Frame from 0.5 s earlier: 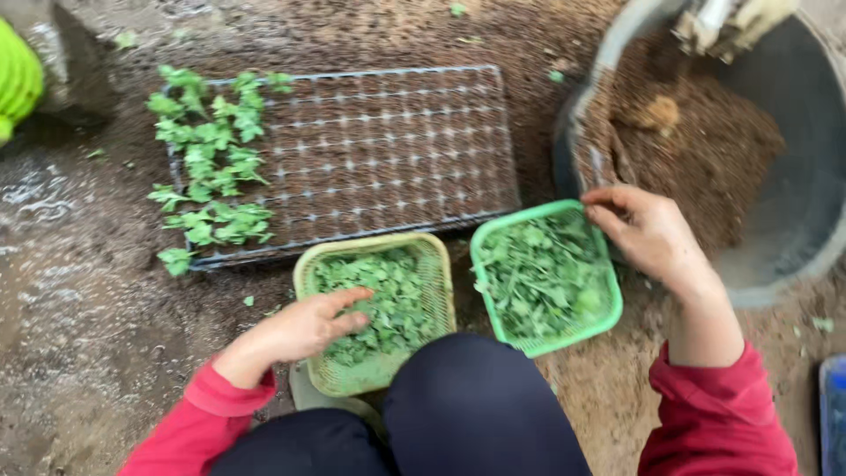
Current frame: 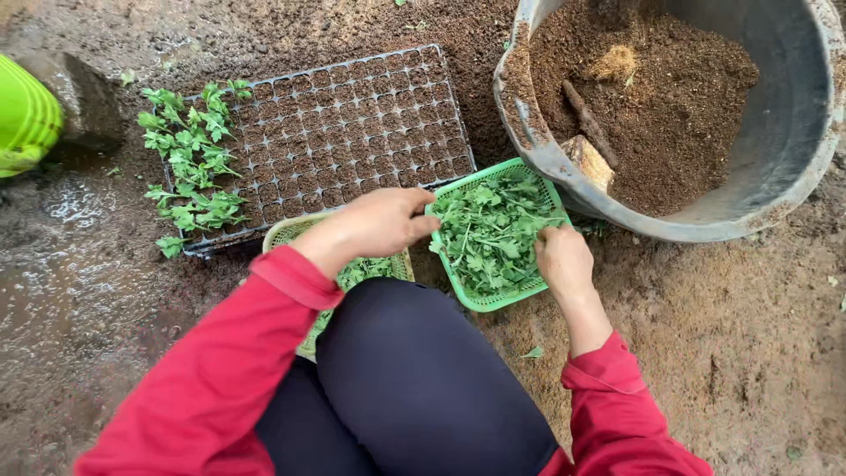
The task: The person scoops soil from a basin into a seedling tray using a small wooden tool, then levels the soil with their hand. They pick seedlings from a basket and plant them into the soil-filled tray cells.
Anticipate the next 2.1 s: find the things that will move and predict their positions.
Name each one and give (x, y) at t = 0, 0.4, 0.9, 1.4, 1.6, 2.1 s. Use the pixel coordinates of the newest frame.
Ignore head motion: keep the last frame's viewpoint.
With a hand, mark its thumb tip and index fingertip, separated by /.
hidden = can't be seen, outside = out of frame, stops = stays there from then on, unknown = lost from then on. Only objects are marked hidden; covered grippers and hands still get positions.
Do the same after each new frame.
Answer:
small bunch of green seedlings: hidden hidden hidden (475, 201) (516, 204) (556, 198)
left hand: (440, 220)/(433, 198) (516, 207)/(500, 186) (484, 207)/(469, 196) (466, 214)/(450, 205) (472, 239)/(451, 229) (618, 210)/(566, 188)
right hand: (540, 245)/(543, 239) (506, 209)/(509, 183) (501, 207)/(501, 191) (491, 207)/(484, 194) (525, 212)/(520, 200) (536, 210)/(534, 206)

